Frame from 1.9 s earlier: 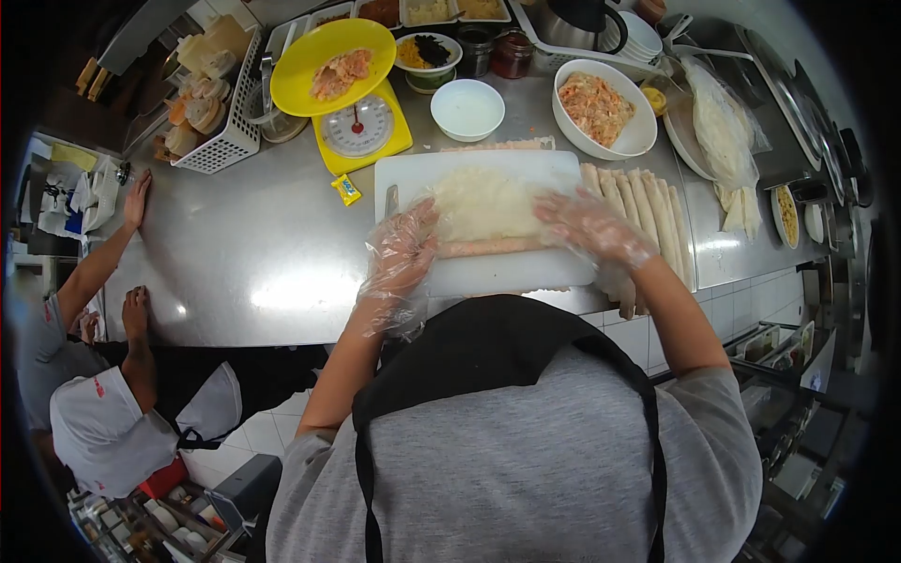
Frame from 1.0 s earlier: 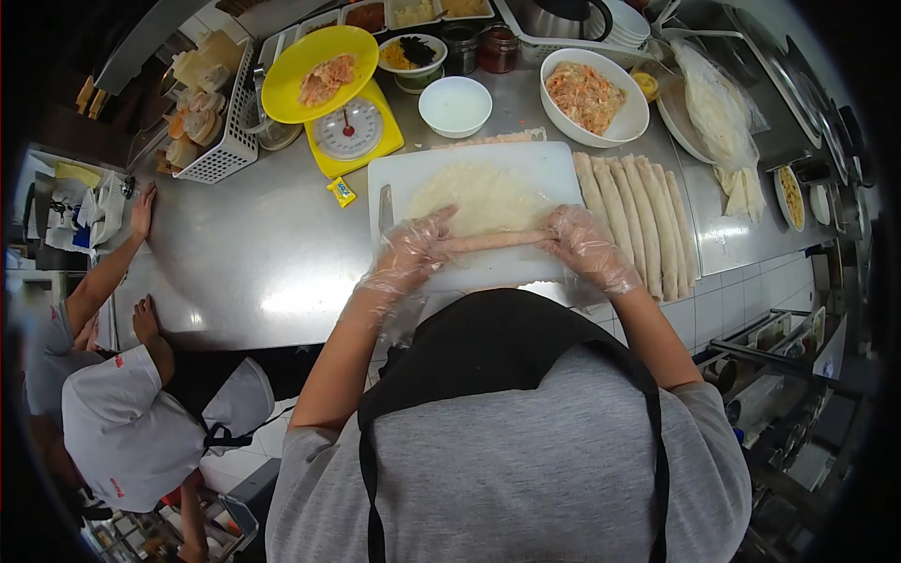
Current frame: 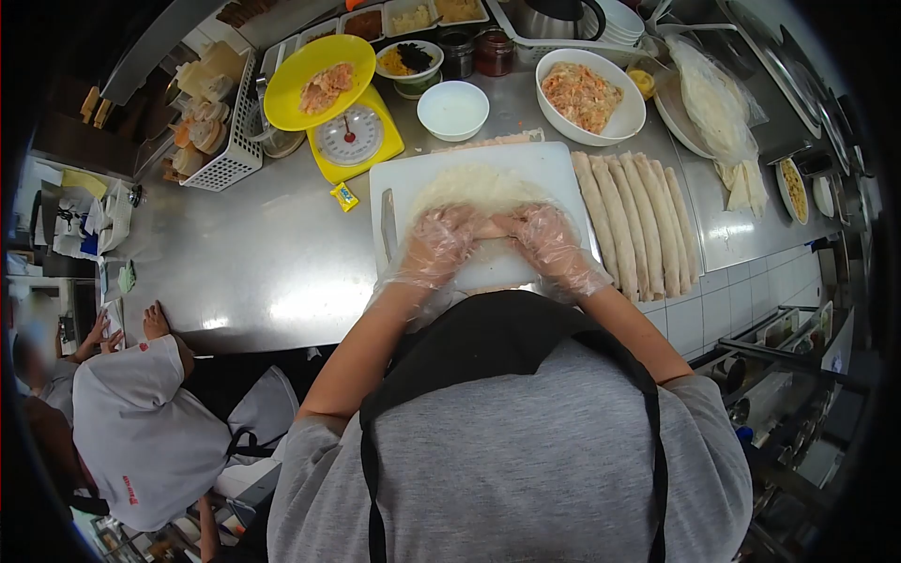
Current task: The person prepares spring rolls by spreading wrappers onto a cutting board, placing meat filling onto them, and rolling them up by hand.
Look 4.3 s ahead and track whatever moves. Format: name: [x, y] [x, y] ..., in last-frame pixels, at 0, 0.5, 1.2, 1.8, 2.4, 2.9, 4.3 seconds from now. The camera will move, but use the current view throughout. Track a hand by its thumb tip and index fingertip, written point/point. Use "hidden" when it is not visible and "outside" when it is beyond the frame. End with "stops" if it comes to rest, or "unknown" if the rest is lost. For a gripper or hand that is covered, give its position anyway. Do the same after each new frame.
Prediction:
spring roll: [489, 227] [484, 220] [490, 209] [479, 208] [475, 196] [463, 185] [479, 178]
left hand: [470, 245]/[479, 217] [443, 241]/[448, 224] [468, 232]/[479, 208] [428, 224]/[430, 205] [423, 219]/[429, 204] [426, 193]/[418, 183] [466, 197]/[469, 177]
right hand: [514, 242]/[499, 219] [522, 224]/[522, 214] [533, 201]/[536, 175] [535, 212]/[524, 194] [527, 200]/[520, 181] [508, 190]/[497, 159] [497, 197]/[482, 178]

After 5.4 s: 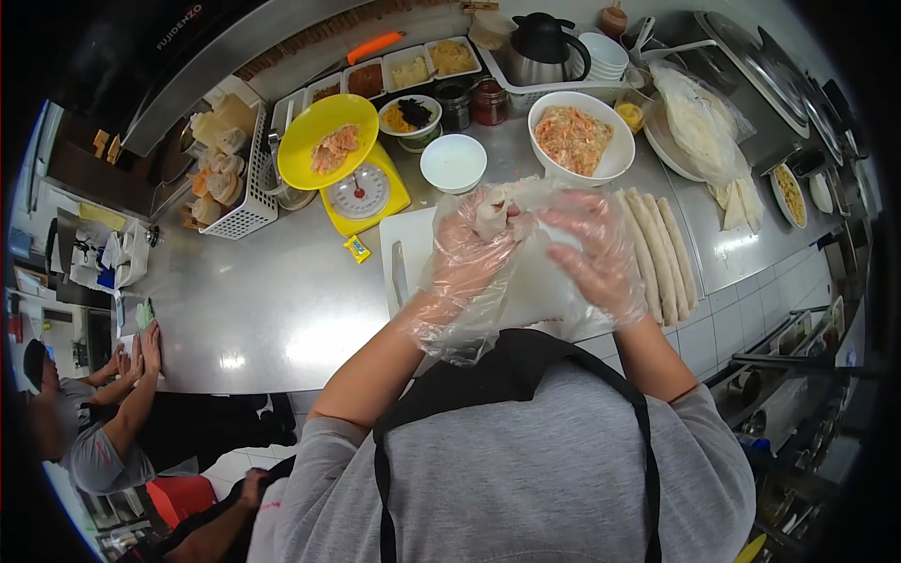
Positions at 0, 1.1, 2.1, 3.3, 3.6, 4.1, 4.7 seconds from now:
spring roll: [490, 220] [506, 236] [528, 174] [519, 240] stops
left hand: [519, 229]/[513, 208] [547, 253]/[539, 220] [502, 239]/[489, 212] [544, 249]/[536, 215] [544, 250]/[535, 217] [550, 257]/[538, 221] [551, 255]/[542, 227]
right hand: [548, 245]/[550, 206] [532, 263]/[525, 236] [533, 145]/[522, 128] [511, 291]/[511, 244] [521, 257]/[526, 219] [529, 255]/[513, 226] [547, 278]/[527, 241]

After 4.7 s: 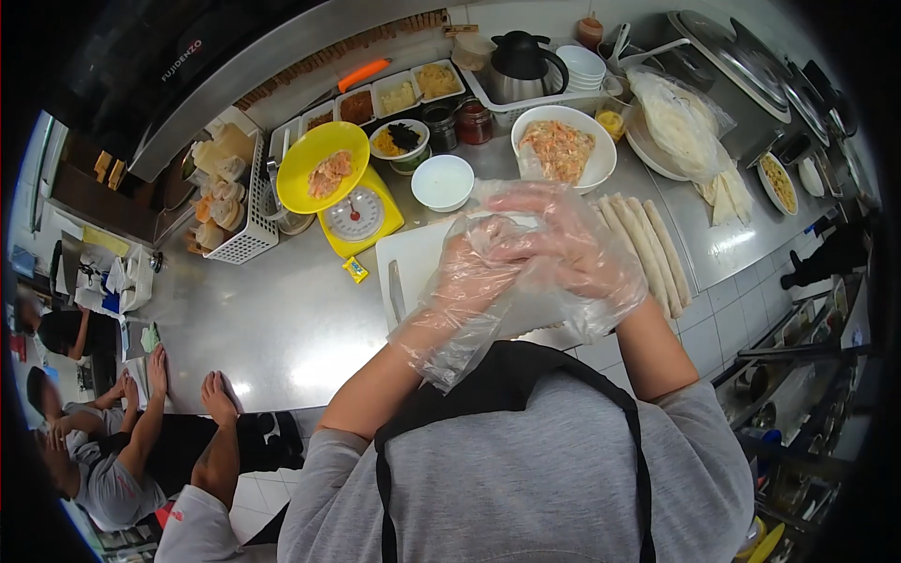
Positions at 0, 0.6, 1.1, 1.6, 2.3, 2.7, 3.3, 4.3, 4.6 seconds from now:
spring roll: [496, 245] [466, 269] [473, 279] [690, 227] [669, 250] stops
thin spring roll wrapper sheet: hidden hidden hidden hidden hidden [681, 118] [697, 98] [721, 72] [762, 63]
clear plastic bag of wrappers: [676, 121] [676, 121] [676, 121] [676, 121] [676, 121] [675, 118] [682, 115] [691, 123] [702, 136]
left hand: [532, 259]/[522, 234] [434, 219]/[421, 218] [459, 289]/[477, 262] [469, 252]/[478, 205] [452, 276]/[453, 244] [461, 273]/[464, 243] [456, 276]/[457, 247] [693, 177]/[710, 148] [730, 112]/[707, 63]
right hand: [525, 279]/[504, 246] [492, 307]/[493, 277] [495, 303]/[493, 277] [685, 238]/[688, 216] [680, 133]/[684, 138] [679, 121]/[682, 113] [721, 67]/[718, 61] [733, 44]/[733, 34] [779, 28]/[779, 34]

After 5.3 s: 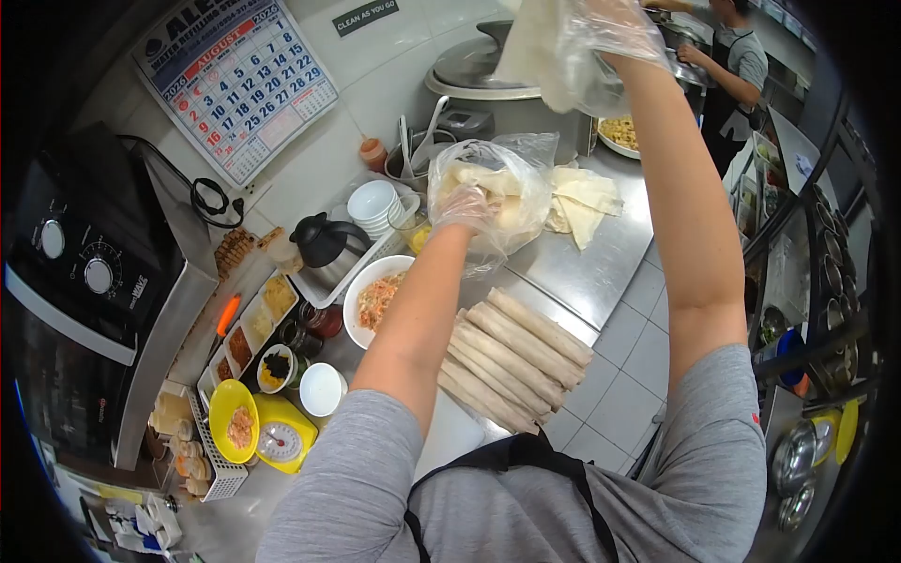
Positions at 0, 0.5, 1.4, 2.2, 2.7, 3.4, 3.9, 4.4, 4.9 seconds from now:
thin spring roll wrapper sheet: [542, 49] [377, 300] [344, 490] [381, 448] [386, 441] [381, 447] [376, 429] [398, 445] [390, 461]
clear plastic bag of wrappers: [490, 193] [504, 172] stops
left hand: [500, 204]/[485, 192] [307, 287]/[298, 260] [299, 491]/[292, 474] [362, 497]/[356, 493] [342, 457]/[333, 458] [343, 448]/[318, 427] [336, 452]/[335, 438] [365, 462]/[355, 458] [358, 472]/[356, 481]
right hand: outside [368, 210]/[351, 225] [328, 474]/[314, 449] [367, 408]/[360, 390] [406, 409]/[407, 399] [395, 416]/[378, 397] [408, 409]/[403, 385] [339, 427]/[338, 421] [251, 464]/[233, 440]

